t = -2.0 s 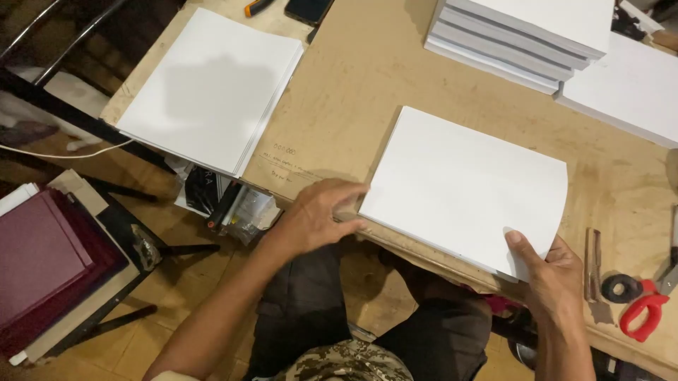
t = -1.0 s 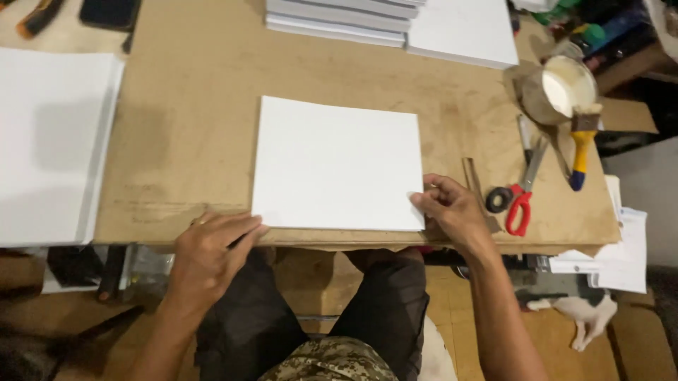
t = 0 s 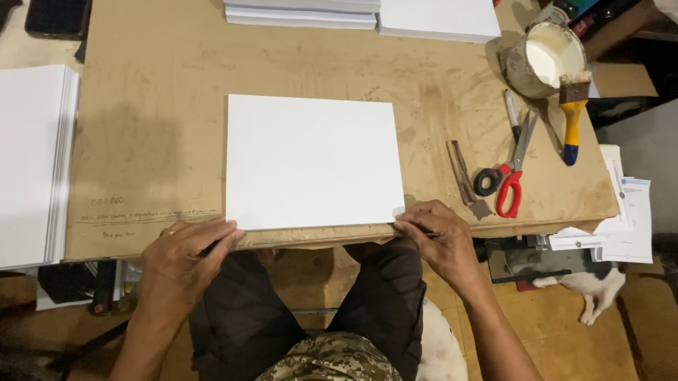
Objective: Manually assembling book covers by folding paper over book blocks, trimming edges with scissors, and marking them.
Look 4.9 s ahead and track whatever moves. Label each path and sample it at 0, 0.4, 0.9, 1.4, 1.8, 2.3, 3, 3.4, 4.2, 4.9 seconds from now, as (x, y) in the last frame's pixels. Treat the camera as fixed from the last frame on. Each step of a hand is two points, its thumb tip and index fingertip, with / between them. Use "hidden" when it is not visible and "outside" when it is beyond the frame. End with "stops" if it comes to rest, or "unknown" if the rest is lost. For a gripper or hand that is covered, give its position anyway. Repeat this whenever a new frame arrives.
white paper-covered book block: (314, 162) (316, 151) (315, 148) (316, 147) (311, 149) (317, 151) (315, 150) (312, 153) stops
flat brown folding stick: (460, 173) (460, 173) (460, 173) (460, 173) (460, 173) (460, 173) (435, 169) (299, 213) (302, 214) (463, 200)
left hand: (240, 243)/(236, 228) (239, 229)/(243, 222) (368, 221)/(374, 214) (250, 219)/(252, 215) (237, 217)/(243, 216) (242, 224)/(247, 215) (236, 213)/(234, 161) (240, 222)/(237, 157) (232, 227)/(233, 160) (228, 229)/(231, 161)
right hand: (398, 229)/(395, 217) (402, 212)/(400, 208) (398, 215)/(396, 209) (399, 214)/(399, 211) (302, 236)/(284, 223) (400, 221)/(390, 212) (431, 185)/(430, 171) (304, 246)/(292, 201) (292, 239)/(288, 200) (451, 209)/(462, 185)

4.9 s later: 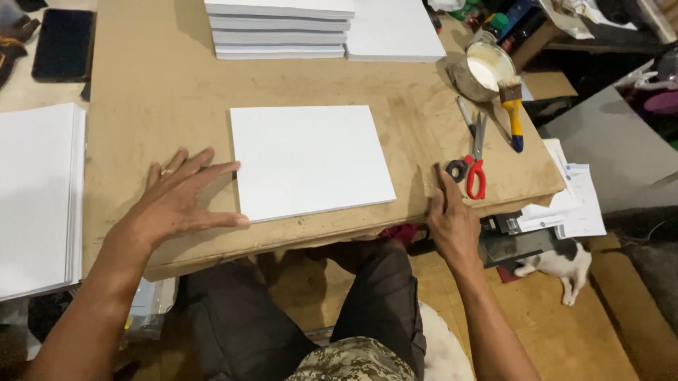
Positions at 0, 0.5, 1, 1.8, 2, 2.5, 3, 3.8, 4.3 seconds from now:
white paper-covered book block: (310, 160) (311, 156) (309, 159) (316, 155) (317, 153) (311, 168) (321, 188) (314, 178) (308, 192)
red and black handled scissors: (475, 160) (475, 160) (475, 160) (475, 160) (475, 160) (492, 188) (488, 214) (444, 227) (429, 277)
left hand: (246, 229)/(240, 171) (269, 229)/(274, 218) (264, 223)/(262, 216) (265, 224)/(264, 217) (283, 189)/(269, 181) (324, 116)/(313, 117) (341, 259)/(357, 223) (267, 169)/(262, 169) (275, 263)/(270, 257)
right hand: (434, 193)/(439, 173) (349, 298)/(331, 263) unknown

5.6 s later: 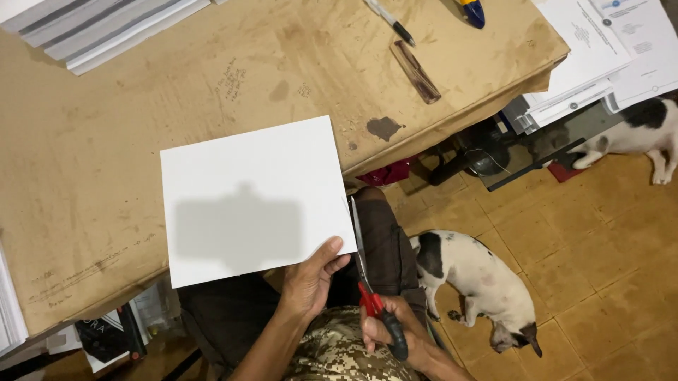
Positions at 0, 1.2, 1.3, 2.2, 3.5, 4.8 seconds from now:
white paper-covered book block: (255, 201) (256, 201) (256, 201) (261, 222) (262, 242) (262, 258)
left hand: (339, 244)/(328, 229) (324, 246)/(321, 247) (308, 245)/(307, 249) (306, 257)/(295, 247) (311, 305)/(297, 276) (307, 301)/(271, 281)
right hand: (360, 319)/(363, 331) (354, 317)/(365, 325) (364, 315)/(366, 319) (355, 313)/(368, 327) (350, 308)/(363, 313) (348, 302)/(343, 297)

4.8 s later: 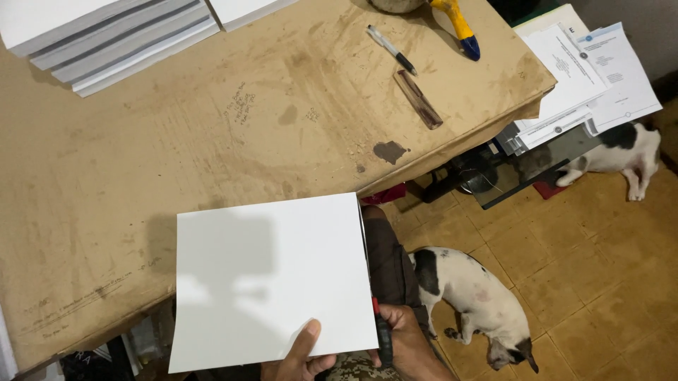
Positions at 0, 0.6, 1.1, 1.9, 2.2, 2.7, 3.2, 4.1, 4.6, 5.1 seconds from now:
white paper-covered book block: (272, 283) (271, 288) (266, 290) (213, 227) (236, 232) (234, 229) (234, 230) (235, 231) (236, 230) (244, 249)
red and black handled scissors: (375, 302) (373, 300) (374, 296) (390, 302) (389, 303) (364, 315) (352, 314) stops
left hand: (318, 326)/(279, 306) (316, 330)/(280, 308) (301, 335)/(293, 326) (283, 265)/(285, 254) (292, 289)/(306, 281) (313, 272)/(304, 259) (312, 274)/(307, 261) (312, 274)/(306, 262) (293, 280)/(300, 273) (288, 299)/(273, 284)
right hand: (357, 325)/(351, 320) (358, 320)/(348, 317) (356, 318)/(365, 327) (384, 318)/(400, 334) (379, 331)/(389, 336) (377, 343)/(366, 352) (353, 341)/(362, 360) (349, 345)/(365, 353) (356, 346)/(369, 351) (350, 341)/(351, 352)

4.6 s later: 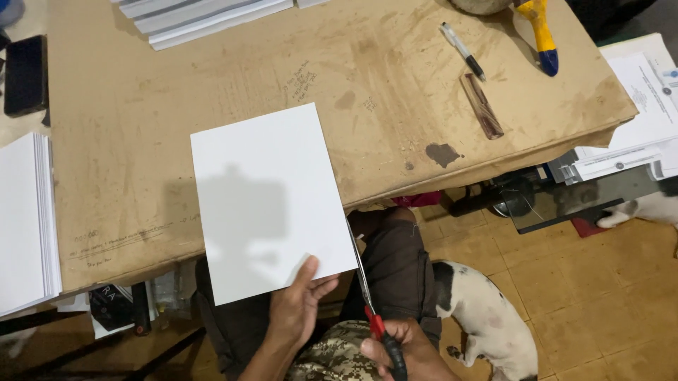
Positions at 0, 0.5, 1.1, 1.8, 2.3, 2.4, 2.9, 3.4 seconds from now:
white paper-covered book block: (271, 202) (277, 221) (281, 237) (281, 243) (281, 245) (280, 248) (276, 255) (278, 255)
red and black handled scissors: (370, 309) (368, 305) (371, 313) (371, 306) (370, 312) (372, 320) stops
left hand: (317, 262)/(324, 256) (311, 277)/(297, 261) (315, 294)/(289, 279) (316, 300)/(293, 286) (312, 308)/(295, 294) (311, 306)/(291, 291) (309, 312)/(284, 296) (312, 320)/(295, 300)
right hand: (366, 339)/(377, 347) (362, 333)/(360, 343) (354, 334)/(374, 346) (350, 326)/(339, 311) (349, 335)/(342, 327) (350, 335)/(347, 333) (348, 341)/(340, 338) (351, 347)/(360, 354)

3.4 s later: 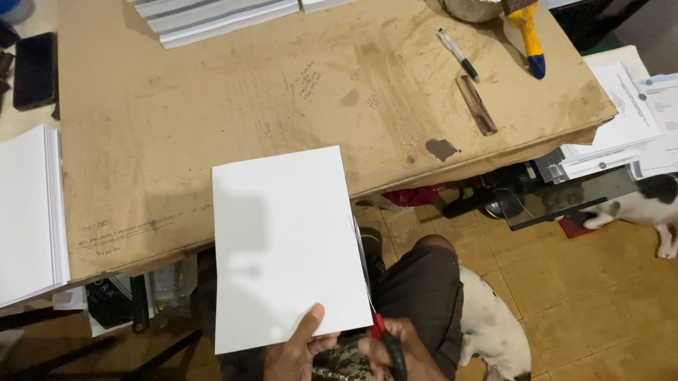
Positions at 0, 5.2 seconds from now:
white paper-covered book block: (287, 249) (269, 262)
red and black handled scissors: (376, 315) (409, 277)
left hand: (322, 310)/(303, 294) (251, 324)/(244, 286)
right hand: (358, 338)/(367, 345) (387, 286)/(396, 308)

